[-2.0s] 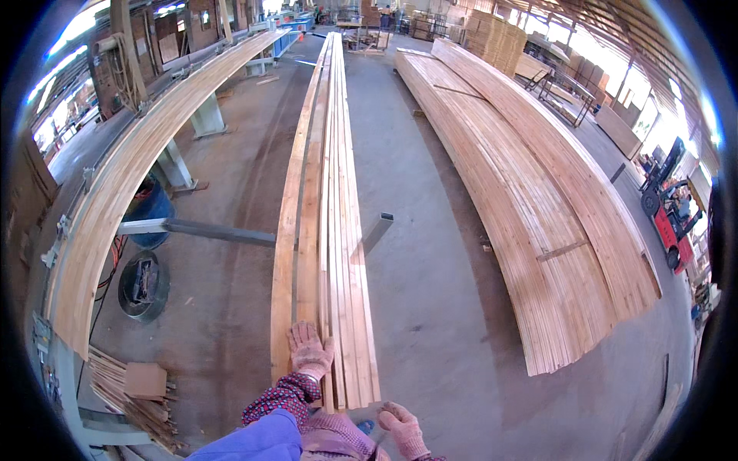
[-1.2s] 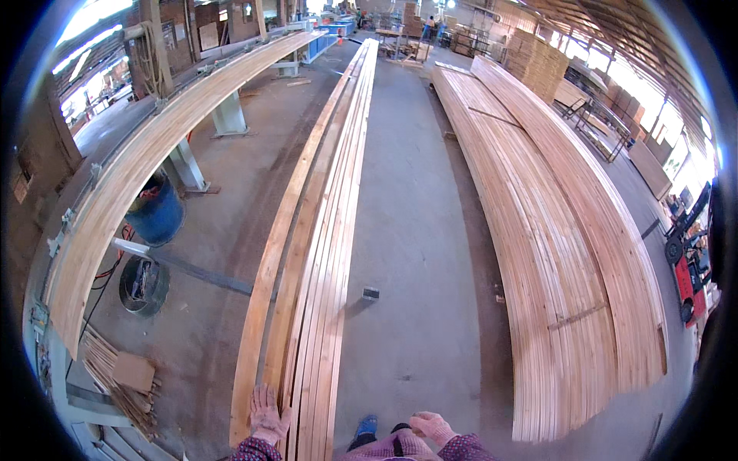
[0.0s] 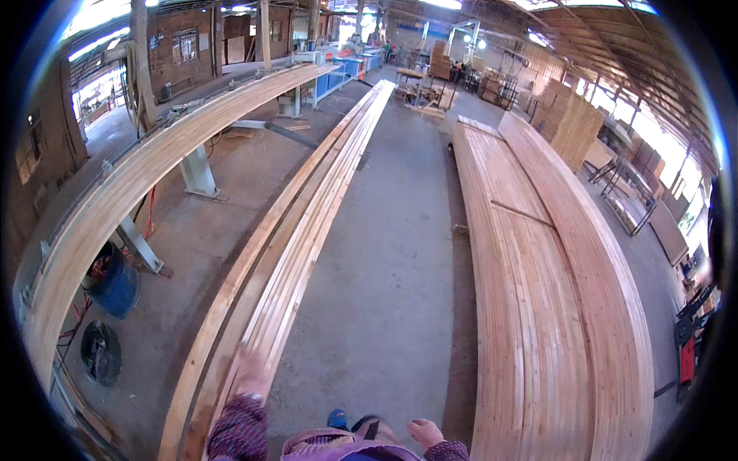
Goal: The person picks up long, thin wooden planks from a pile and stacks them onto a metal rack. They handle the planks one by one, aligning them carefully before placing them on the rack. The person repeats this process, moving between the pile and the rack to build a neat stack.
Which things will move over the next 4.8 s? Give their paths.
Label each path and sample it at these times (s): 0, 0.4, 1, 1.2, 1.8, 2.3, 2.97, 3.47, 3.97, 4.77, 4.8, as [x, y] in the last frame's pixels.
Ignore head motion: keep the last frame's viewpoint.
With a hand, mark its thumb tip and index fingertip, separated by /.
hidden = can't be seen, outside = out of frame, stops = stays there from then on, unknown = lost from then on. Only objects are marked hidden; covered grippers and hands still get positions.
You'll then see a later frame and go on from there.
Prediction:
long thin wooden plank: [256, 242] [256, 242] [256, 242] [256, 242] [256, 242] [356, 112] [360, 112] [365, 109] [374, 112] [369, 107] [369, 108]
long thin wooden plank: [276, 248] [276, 248] [276, 248] [276, 248] [276, 248] [276, 248] [366, 113] [370, 110] [377, 112] [371, 107] [372, 107]
left hand: [262, 358]/[251, 346] [385, 275]/[378, 266] [358, 179]/[351, 188] [372, 156]/[366, 161] [353, 146]/[347, 145] [348, 123]/[338, 125] [355, 126]/[352, 129] [356, 129]/[354, 132] [365, 127]/[362, 130] [370, 122]/[360, 128] [370, 122]/[361, 128]
right hand: [408, 424]/[410, 426] [423, 376]/[423, 378] [428, 230]/[428, 235] [431, 232]/[430, 239] [428, 175]/[427, 176] [406, 140]/[409, 145] [395, 127]/[395, 131] [362, 110]/[359, 110] [372, 123]/[370, 124] [371, 116]/[367, 118] [372, 116]/[367, 118]

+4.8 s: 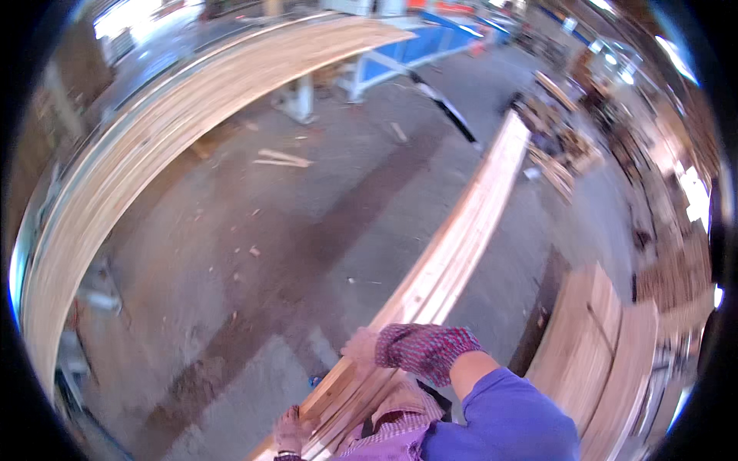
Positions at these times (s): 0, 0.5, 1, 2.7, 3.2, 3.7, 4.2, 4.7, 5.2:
long thin wooden plank: [404, 290] outside stops
long thin wooden plank: [412, 294] outside stops
left hand: [322, 422]/[298, 409] [338, 442]/[317, 436] unknown
right hand: [361, 378]/[356, 356] [374, 350]/[371, 339] outside unknown

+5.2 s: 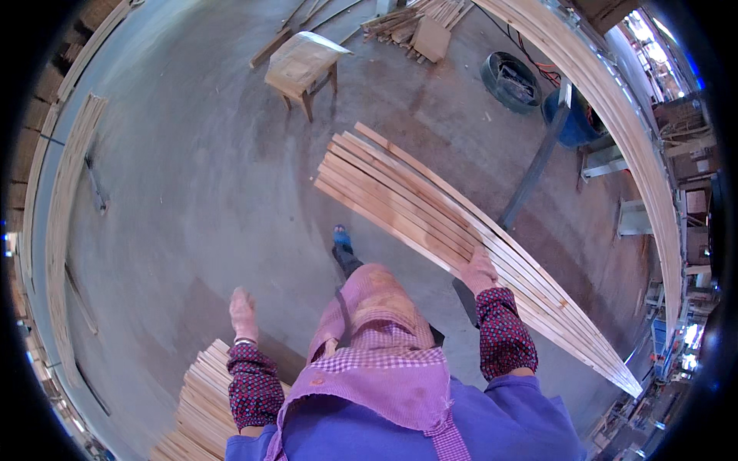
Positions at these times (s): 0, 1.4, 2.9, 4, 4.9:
left hand: [237, 292]/[240, 286] [342, 135]/[346, 139] [333, 204]/[331, 192] [334, 201]/[330, 180] [342, 169]/[326, 148]
right hand: [454, 263]/[476, 251] [385, 171]/[406, 153] [370, 220]/[392, 202] [369, 209]/[389, 197] [371, 205]/[390, 196]

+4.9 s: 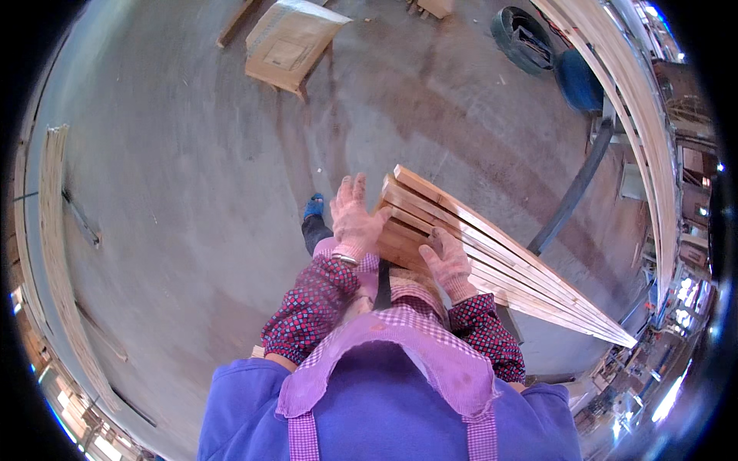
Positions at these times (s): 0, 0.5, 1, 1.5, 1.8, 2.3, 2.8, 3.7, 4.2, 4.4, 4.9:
long thin wooden plank: [627, 124] [627, 124] [627, 124] [625, 122] [626, 129] [619, 169] [611, 213] [597, 261] [565, 259] [507, 240] [525, 255]
left hand: [384, 207]/[360, 181] [392, 200]/[389, 185] [380, 134]/[380, 115] outside outside [447, 54]/[448, 57] [500, 149]/[514, 152] [479, 218]/[490, 214] [466, 235]/[488, 232] [474, 236]/[491, 228] [492, 243]/[504, 241]
right hand: [421, 250]/[436, 230] [427, 222]/[436, 213] [393, 179]/[404, 191] [422, 121]/[432, 127] [469, 98]/[472, 108] [491, 53]/[475, 74] [417, 99]/[418, 114] [431, 151]/[427, 156] [384, 133]/[384, 166] [326, 167]/[315, 174] [342, 185]/[368, 174]

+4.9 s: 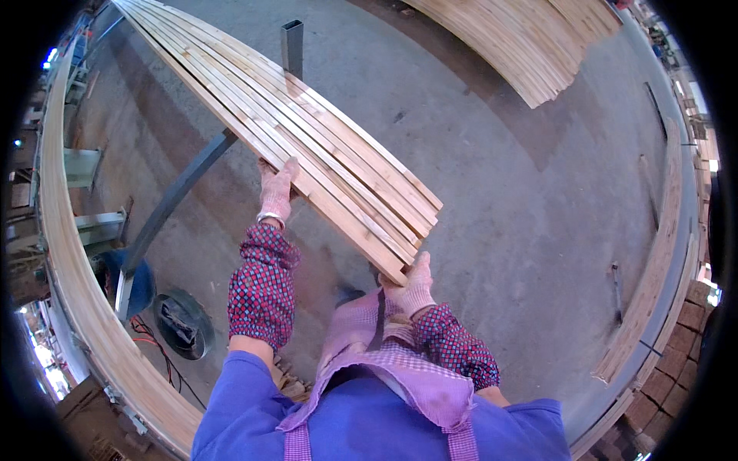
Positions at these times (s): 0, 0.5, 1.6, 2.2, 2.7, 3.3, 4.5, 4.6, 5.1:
long thin wooden plank: [272, 153] [242, 141] [175, 156] stops
left hand: [297, 161]/[275, 153] [297, 165]/[278, 160] [207, 400]/[193, 414] [206, 403]/[194, 416] [203, 396]/[191, 410] stops
right hand: [427, 256]/[399, 253] [420, 242]/[399, 235] [372, 224]/[397, 189] [372, 206]/[389, 182] [382, 200]/[400, 168] [373, 209]/[394, 177] [368, 217]/[391, 187] [369, 218]/[391, 184] [380, 216]/[396, 192]

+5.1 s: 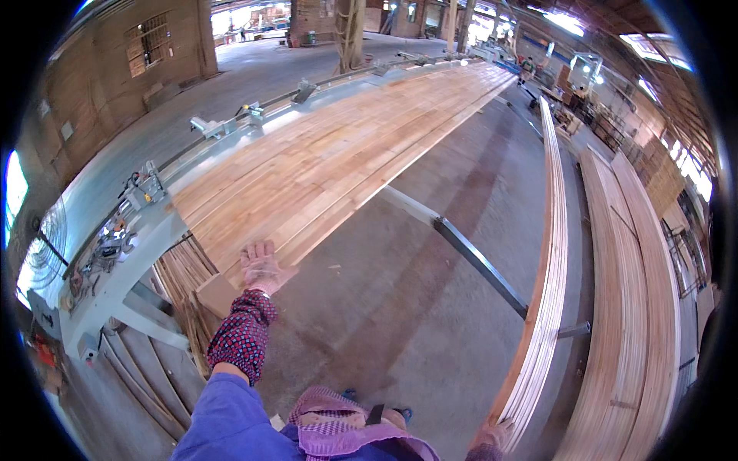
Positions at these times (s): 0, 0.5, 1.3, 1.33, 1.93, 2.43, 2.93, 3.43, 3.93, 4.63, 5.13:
left hand: [294, 268]/[267, 241] [286, 268]/[262, 239] [276, 262]/[253, 234] [275, 263]/[252, 234] [281, 271]/[257, 242] [286, 271]/[261, 243] [286, 272]/[261, 243] [287, 274]/[261, 243] [303, 285]/[279, 253] stops

